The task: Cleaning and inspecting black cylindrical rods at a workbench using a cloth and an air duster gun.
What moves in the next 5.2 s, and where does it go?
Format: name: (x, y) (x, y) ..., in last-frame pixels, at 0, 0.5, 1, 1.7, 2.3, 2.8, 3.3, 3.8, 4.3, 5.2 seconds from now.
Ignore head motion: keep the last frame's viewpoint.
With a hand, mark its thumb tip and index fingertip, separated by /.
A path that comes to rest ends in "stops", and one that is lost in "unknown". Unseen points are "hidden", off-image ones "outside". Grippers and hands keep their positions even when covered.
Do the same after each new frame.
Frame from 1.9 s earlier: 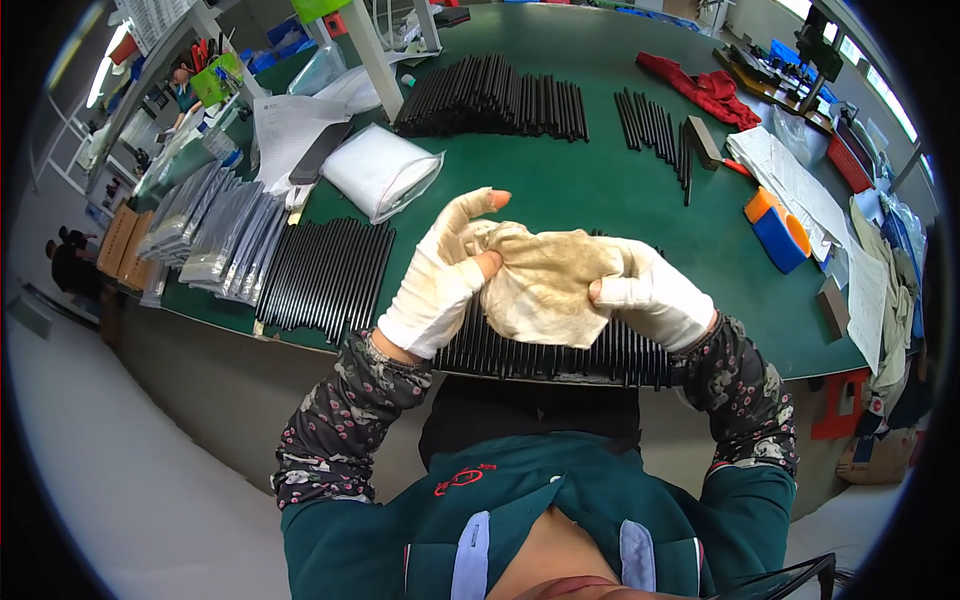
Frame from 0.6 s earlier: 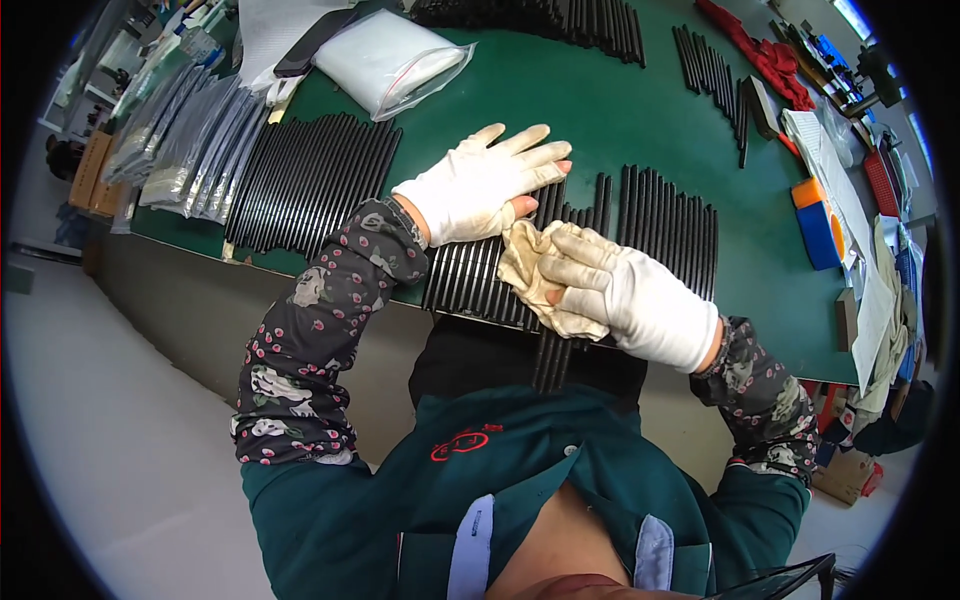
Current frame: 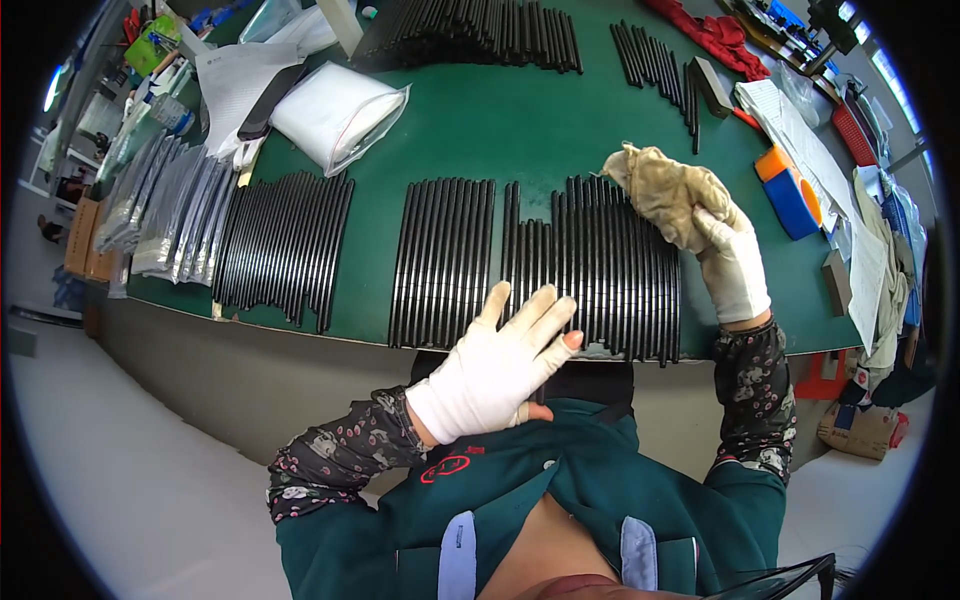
stained beige cloth: (663, 192) (628, 197) (483, 253) (618, 114) (710, 185) (700, 182) (700, 187) (656, 314) (644, 450) (713, 320)
row of black rods: (537, 267) (532, 267) (535, 275) (533, 266) (541, 267) (554, 274) (554, 280) (552, 300) (554, 297) (562, 298)
left hand: (539, 420)/(576, 335) (540, 408)/(586, 342) (548, 395)/(585, 342) (548, 409)/(591, 341) (484, 333)/(479, 243) (573, 215)/(590, 161) (597, 243)/(621, 190) (647, 272)/(678, 240) (655, 268)/(683, 239) (674, 266)/(703, 233)
right hand: (696, 208)/(686, 173) (652, 246)/(637, 203) (539, 252)/(517, 242) (649, 139)/(632, 107) (721, 213)/(723, 186) (704, 209)/(705, 182) (706, 217)/(704, 188) (674, 356)/(672, 339) (669, 421)/(641, 414) (785, 370)/(748, 338)

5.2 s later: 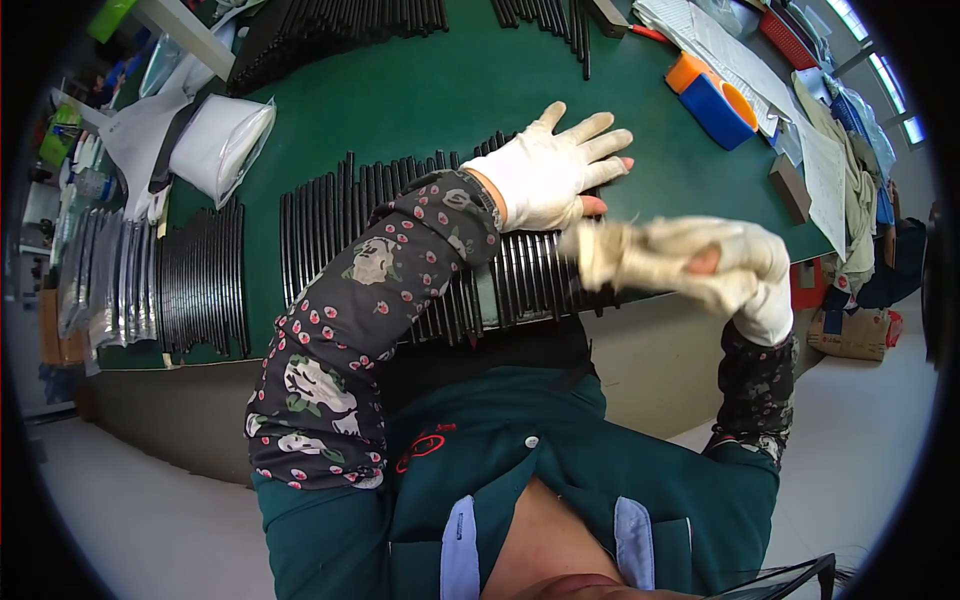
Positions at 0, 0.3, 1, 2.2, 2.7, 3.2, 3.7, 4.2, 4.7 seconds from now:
stained beige cloth: (630, 258) (552, 184) (476, 317) (405, 332) (457, 153) (406, 132) (341, 317) (601, 59) (648, 126)
row of black rods: (480, 262) (457, 260) (456, 248) (457, 236) (438, 243) (418, 242) (441, 221) (449, 239) (456, 232)
left hand: (594, 203)/(621, 162) (501, 180)/(526, 124) (496, 199)/(520, 143) (498, 176)/(518, 111) (440, 423)/(415, 295) (344, 271)/(333, 195) (383, 236)/(382, 177) (362, 244)/(367, 181) (400, 363)/(403, 254)
right hand: (731, 304)/(683, 271) (604, 274)/(579, 222) (561, 369)/(494, 354) (496, 358)/(430, 314) (486, 162)/(460, 138) (424, 158)/(403, 126) (398, 346)/(347, 352) (611, 110)/(597, 70) (719, 290)/(719, 283)

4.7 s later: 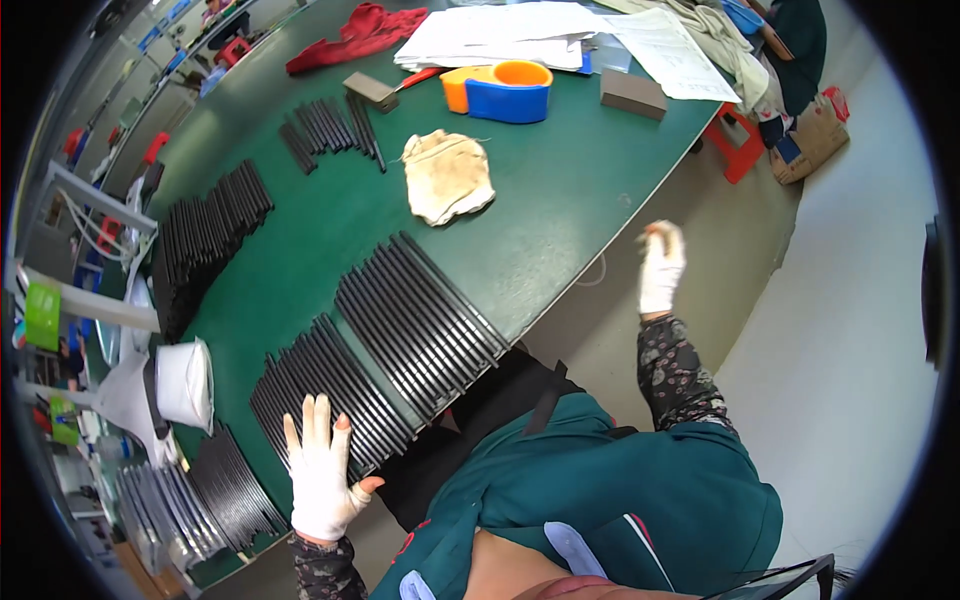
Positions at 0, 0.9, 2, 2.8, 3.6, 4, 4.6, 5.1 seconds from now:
orange air duster gun: hidden hidden (609, 394) (648, 282) (618, 295) (619, 302) (596, 330) (566, 353)
row of black rods: (375, 360) (375, 360) (375, 360) (376, 375) (375, 376) (372, 376) (367, 375) (361, 381)
left hand: (391, 486)/(342, 409) (395, 483)/(351, 414) (529, 406)/(494, 405) (541, 385)/(527, 322) (538, 391)/(522, 327) (526, 395)/(507, 338) (475, 453)/(453, 407) (455, 443)/(444, 421)
right hand: (641, 235)/(636, 230) (576, 302)/(553, 296) (613, 446)/(567, 389) (651, 335)/(652, 309) (624, 352)/(624, 321) (620, 361)/(624, 331) (603, 388)/(606, 350) (575, 400)/(576, 362)

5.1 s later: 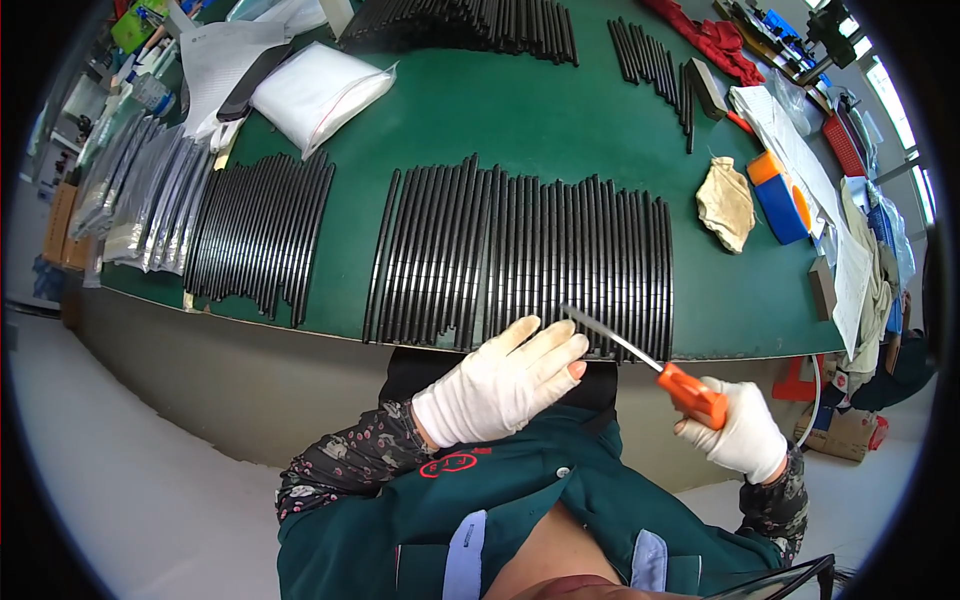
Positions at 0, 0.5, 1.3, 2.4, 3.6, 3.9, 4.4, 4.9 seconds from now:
orange air duster gun: (693, 396) (701, 373) (605, 341) (532, 321) (585, 291) (584, 259) (632, 285) (671, 290)
row of black rods: (519, 259) (505, 263) (508, 257) (495, 248) (509, 250) (507, 252) (504, 255) (529, 267)
left hand: (552, 386)/(578, 364) (524, 376)/(536, 355) (442, 337)/(327, 228) (427, 337)/(290, 223) (448, 341)/(452, 257) (448, 343)/(451, 257) (449, 337)/(440, 242) (479, 315)/(474, 214)
right hand: (671, 433)/(688, 408) (669, 420)/(681, 395) (587, 406)/(604, 370) (528, 376)/(551, 342) (569, 349)/(594, 322) (565, 317)/(591, 298) (610, 344)/(626, 328) (650, 342)/(658, 329)

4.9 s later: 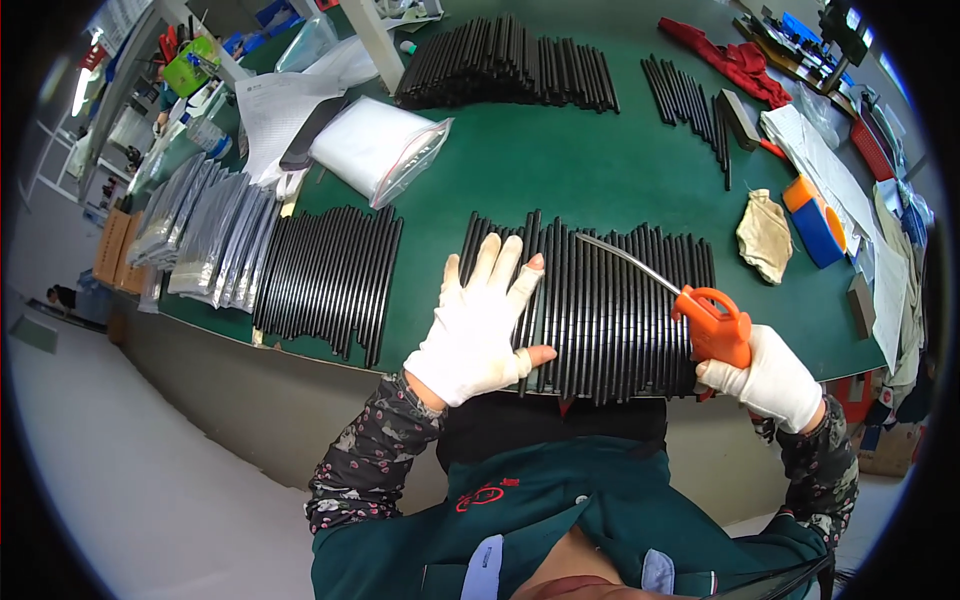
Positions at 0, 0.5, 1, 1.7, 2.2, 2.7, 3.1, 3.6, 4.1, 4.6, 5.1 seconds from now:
orange air duster gun: (714, 325) (676, 297) (665, 320) (720, 374) (736, 385) (717, 389) (746, 394) (726, 425) (710, 425) (765, 404) (740, 423)
left hand: (540, 356)/(535, 263) (533, 415)/(564, 314) (535, 410)/(562, 312) (529, 401)/(540, 300) (568, 441)/(622, 382) (536, 446)/(584, 382) (533, 444)/(582, 382) (559, 459)/(621, 408) (553, 456)/(619, 408) (587, 457)/(654, 402) (601, 471)/(662, 410)
right hand: (695, 376)/(703, 363) (663, 345)/(681, 336) (650, 380)/(668, 362) (701, 425)/(708, 415) (714, 429)/(721, 419) (697, 443)/(702, 424) (719, 439)/(723, 426) (709, 469)/(711, 450) (695, 466)/(699, 438) (740, 442)/(742, 428) (721, 462)/(723, 436)

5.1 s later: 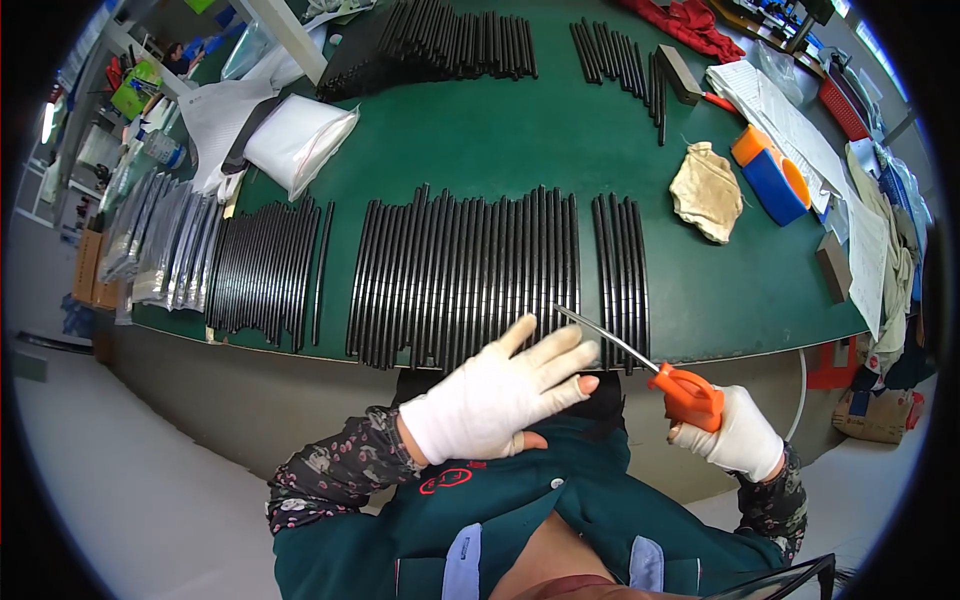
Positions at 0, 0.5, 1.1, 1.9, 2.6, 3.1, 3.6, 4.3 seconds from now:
orange air duster gun: (689, 396) (710, 383) (679, 316) (682, 300) (739, 335) (719, 349) (708, 312) (707, 353)
right hand: (667, 440)/(671, 411) (689, 416)/(696, 398) (670, 361)/(681, 337) (670, 343)/(684, 327) (716, 375)/(723, 364) (703, 386)/(708, 363) (690, 348)/(703, 331) (687, 399)/(695, 370)

